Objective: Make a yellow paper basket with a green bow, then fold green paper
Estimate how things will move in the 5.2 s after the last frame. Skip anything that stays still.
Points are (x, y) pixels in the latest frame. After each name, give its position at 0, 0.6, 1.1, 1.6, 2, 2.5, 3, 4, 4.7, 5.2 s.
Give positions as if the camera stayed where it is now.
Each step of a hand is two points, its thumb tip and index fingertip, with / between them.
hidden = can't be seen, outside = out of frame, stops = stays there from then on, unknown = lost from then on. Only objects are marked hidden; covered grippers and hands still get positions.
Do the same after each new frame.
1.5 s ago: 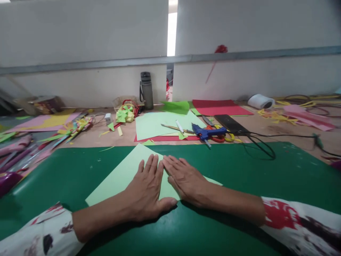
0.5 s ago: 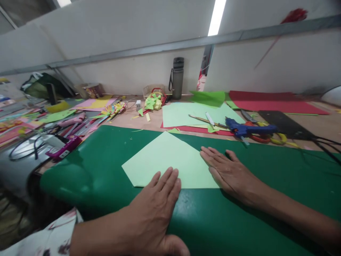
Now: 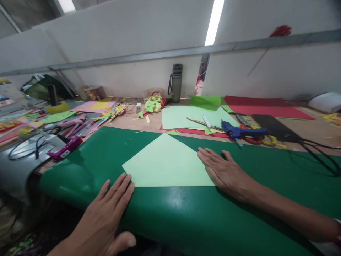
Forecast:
left hand: (135, 250)/(136, 186) (205, 238)/(202, 183) (134, 227)/(139, 185) (131, 179)/(129, 187) (129, 134)/(122, 129) (198, 186)/(199, 162) (147, 167)/(151, 151) (164, 231)/(181, 191) (162, 230)/(182, 192) (172, 225)/(189, 192)
right hand: (206, 168)/(196, 155) (209, 167)/(198, 155) (207, 166)/(198, 154) (207, 166)/(198, 155) (208, 165)/(198, 155) (210, 167)/(199, 156) (212, 165)/(200, 152) (194, 191)/(204, 191) (246, 194)/(265, 199) (224, 184)/(232, 190)

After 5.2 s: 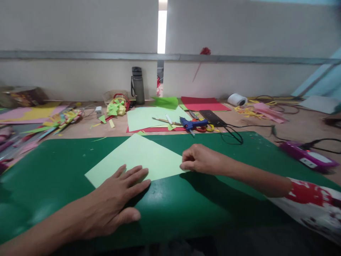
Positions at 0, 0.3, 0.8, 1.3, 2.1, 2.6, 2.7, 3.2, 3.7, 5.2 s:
light green folded paper sheet: (136, 162) (136, 161) (135, 160) (136, 161) (142, 164) (144, 160) (140, 135) (149, 165) (155, 168) (155, 151)
left hand: (143, 219)/(157, 182) (160, 209)/(166, 182) (128, 205)/(138, 188) (105, 203)/(116, 193) (113, 195)/(111, 197) (105, 181)/(106, 167) (92, 165)/(75, 141) (115, 161)/(111, 137) (116, 180)/(131, 172) (129, 152)/(129, 145)
right hand: (184, 166)/(189, 170) (175, 171)/(181, 171) (174, 169)/(183, 171) (175, 168)/(184, 171) (155, 145)/(154, 137) (151, 142)/(156, 139) (150, 124)/(158, 125) (174, 152)/(173, 161) (182, 167)/(170, 168) (173, 149)/(172, 138)

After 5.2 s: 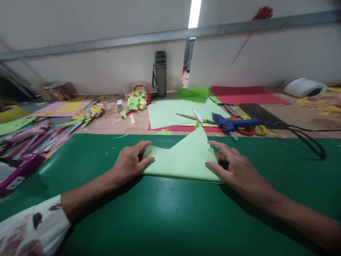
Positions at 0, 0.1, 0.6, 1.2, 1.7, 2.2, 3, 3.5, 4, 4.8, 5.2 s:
left hand: (151, 156)/(151, 148) (151, 157)/(153, 142) (152, 159)/(156, 152) (151, 160)/(150, 163) (153, 163)/(151, 164) (152, 165)/(150, 162) (159, 176)/(178, 178) (161, 173)/(180, 180) (157, 172)/(179, 180) (177, 201)/(188, 186) (145, 191)/(155, 179)
right hand: (209, 160)/(206, 143) (208, 160)/(205, 144) (207, 161)/(204, 146) (208, 162)/(204, 146) (209, 165)/(203, 147) (209, 163)/(204, 149) (202, 182)/(185, 179) (200, 182)/(182, 178) (236, 193)/(213, 184) (212, 185)/(195, 182) (214, 184)/(197, 182)

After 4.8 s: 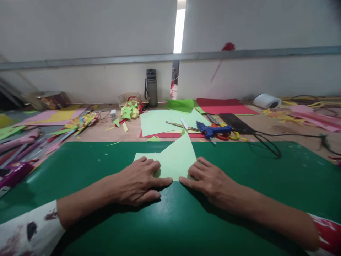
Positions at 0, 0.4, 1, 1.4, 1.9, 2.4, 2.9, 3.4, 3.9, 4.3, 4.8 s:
left hand: (162, 198)/(173, 185) (135, 192)/(145, 181) (144, 196)/(153, 179) (163, 225)/(175, 181) (153, 218)/(168, 182) (112, 193)/(126, 179) (175, 184)/(178, 170) (170, 172)/(171, 174) (174, 170)/(175, 174) (179, 174)/(179, 178) (170, 173)/(168, 179)
right hand: (193, 183)/(180, 181) (194, 181)/(181, 181) (183, 171)/(183, 175) (176, 182)/(186, 188) (191, 183)/(202, 189) (209, 178)/(221, 182) (195, 157)/(198, 157) (206, 154)/(209, 159) (202, 197)/(192, 183) (197, 169)/(194, 169) (211, 162)/(206, 167)

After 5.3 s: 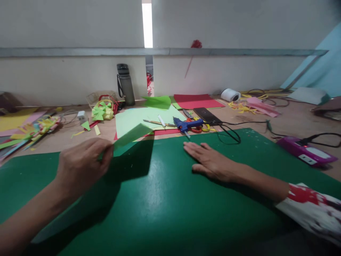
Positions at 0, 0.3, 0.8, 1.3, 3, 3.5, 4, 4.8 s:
light green folded paper sheet: (124, 141) (103, 101) (110, 117) (121, 121) (133, 142) (135, 161) (150, 158) (137, 169)
left hand: (106, 147)/(109, 149) (83, 114)/(89, 117) (95, 124)/(99, 128) (105, 129)/(108, 133) (120, 153)/(124, 161) (142, 174)/(148, 179) unknown
right hand: (188, 174)/(181, 153) (158, 215)/(142, 181) (110, 200)/(112, 168) (141, 179)/(143, 153) (166, 159)/(166, 146) (160, 164)/(153, 156) (169, 158)/(163, 159) (165, 162)/(152, 164)

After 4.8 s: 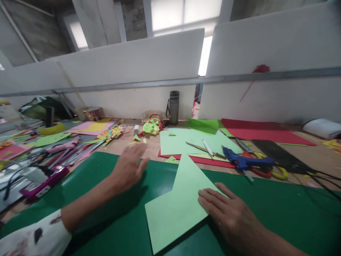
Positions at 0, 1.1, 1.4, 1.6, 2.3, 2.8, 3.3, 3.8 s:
light green folded paper sheet: (181, 203) (187, 194) (188, 193) (183, 190) (169, 201) (169, 201) (169, 202) (182, 201)
slim metal craft knife: (206, 151) (203, 150) (201, 158) (213, 156) (232, 180) (227, 185) (229, 188) (221, 182)
white pen: (208, 148) (208, 148) (200, 148) stops
left hand: (144, 162)/(144, 150) (195, 226)/(200, 195) (195, 225)/(200, 196) (191, 220)/(197, 193) (166, 169)/(169, 163) (159, 162)/(163, 162) (176, 202)/(168, 177) (182, 238)/(187, 201)
right hand: (217, 208)/(198, 203) (207, 155)/(207, 150) (216, 167)/(206, 153) (227, 168)/(216, 162) (244, 186)/(246, 192) (242, 189)/(246, 202) (246, 194)/(246, 202) (236, 184)/(232, 187)

